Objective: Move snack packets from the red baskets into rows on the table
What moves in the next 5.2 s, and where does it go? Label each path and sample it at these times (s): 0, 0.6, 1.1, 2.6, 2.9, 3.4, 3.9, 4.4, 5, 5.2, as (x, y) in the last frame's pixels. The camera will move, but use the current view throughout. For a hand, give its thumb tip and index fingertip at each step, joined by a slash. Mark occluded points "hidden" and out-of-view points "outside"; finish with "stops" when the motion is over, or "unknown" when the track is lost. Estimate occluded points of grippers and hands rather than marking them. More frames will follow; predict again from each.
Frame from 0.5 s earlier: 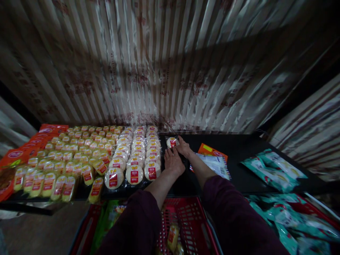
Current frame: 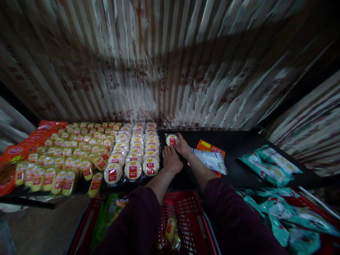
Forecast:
round white wrapped cake with red label: (172, 140) (171, 148) (172, 154) hidden (175, 159) (147, 168) (129, 174) (129, 175) (131, 171) (131, 170)
left hand: (179, 159)/(171, 147) (180, 170)/(171, 156) (181, 179)/(173, 163) (180, 183)/(177, 164) (175, 182)/(169, 164) (142, 191)/(141, 171) (124, 200)/(124, 180) (124, 198)/(126, 180) (129, 187)/(131, 173) (129, 185)/(130, 171)
right hand: (173, 146)/(178, 134) (175, 155)/(179, 141) (177, 161)/(181, 144) unknown

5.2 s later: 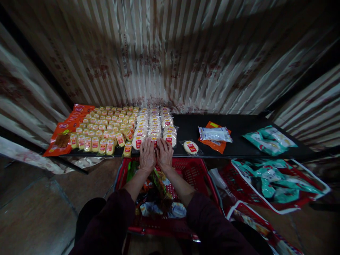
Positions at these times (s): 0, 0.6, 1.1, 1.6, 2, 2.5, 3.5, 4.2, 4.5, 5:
round white wrapped cake with red label: (191, 147) (191, 147) (191, 147) (191, 147) (191, 147) (191, 147) (188, 148) (181, 146) (175, 142) (172, 141)
left hand: (154, 151)/(154, 142) (154, 150)/(155, 140) (156, 149)/(156, 139) (157, 148)/(155, 138) (157, 148)/(155, 138) (160, 148)/(157, 138) (186, 164)/(187, 152) (176, 161)/(176, 148) (171, 156)/(170, 144) (168, 156)/(168, 144)
right hand: (158, 149)/(157, 140) (166, 144)/(166, 137) (166, 137)/(175, 129) (165, 134)/(173, 126) (165, 135)/(172, 126) (170, 136)/(174, 128) (190, 148)/(193, 143) (182, 150)/(187, 142) (176, 146)/(181, 137) (174, 145)/(178, 137)

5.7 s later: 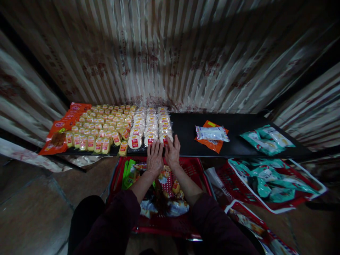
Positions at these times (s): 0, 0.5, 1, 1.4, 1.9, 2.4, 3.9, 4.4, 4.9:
right hand: (168, 145)/(167, 137) (164, 145)/(167, 136) (164, 145)/(168, 136) (164, 146)/(168, 136) (166, 146)/(168, 137) (164, 146)/(167, 136) (154, 176)/(152, 165) (154, 185)/(154, 179) (147, 182)/(144, 172)

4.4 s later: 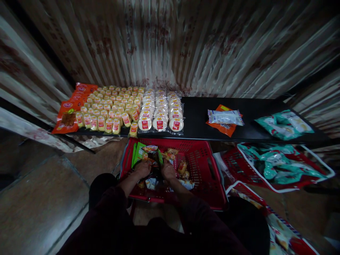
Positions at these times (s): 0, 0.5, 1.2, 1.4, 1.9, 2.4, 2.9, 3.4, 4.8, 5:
small yellow wrapped cake: hidden (145, 159) (151, 155) (151, 154) (149, 150) (147, 141) (140, 135) (137, 133) (131, 129) (130, 127)
small yellow wrapped cake: (133, 130) (133, 130) (133, 130) (133, 130) (133, 130) (133, 130) (133, 130) (133, 128) (128, 122) (128, 120)
left hand: (149, 166)/(150, 164) (146, 165)/(146, 163) (150, 161)/(150, 159) (149, 161)/(150, 157) (147, 155)/(147, 151) (141, 149)/(143, 145) (131, 135)/(131, 129) (131, 135)/(131, 130) (127, 133)/(127, 128) (126, 131)/(127, 126)
right hand: (163, 165)/(162, 160) (157, 162)/(153, 153) (152, 160)/(151, 153) (153, 160)/(153, 151) unknown

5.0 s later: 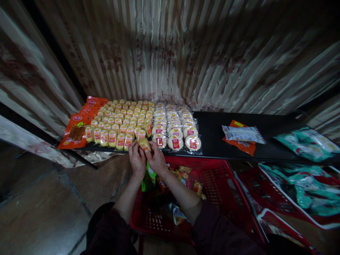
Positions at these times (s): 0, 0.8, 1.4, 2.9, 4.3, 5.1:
small yellow wrapped cake: (144, 145) (149, 139) (148, 137) stops
right hand: (147, 149)/(147, 143) (150, 144)/(151, 138) (149, 141)/(152, 137) (156, 135)/(152, 132) (151, 121)/(150, 123) (149, 120)/(147, 119)

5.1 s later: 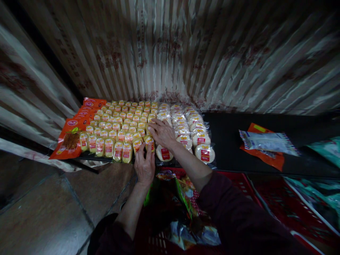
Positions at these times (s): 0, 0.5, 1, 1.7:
left hand: (152, 153)/(151, 143) (152, 153)/(151, 143) (149, 157)/(150, 149) (146, 160)/(149, 154)
right hand: (151, 127)/(148, 125) (153, 127)/(152, 121) (168, 163)/(166, 148) (154, 171)/(149, 158)

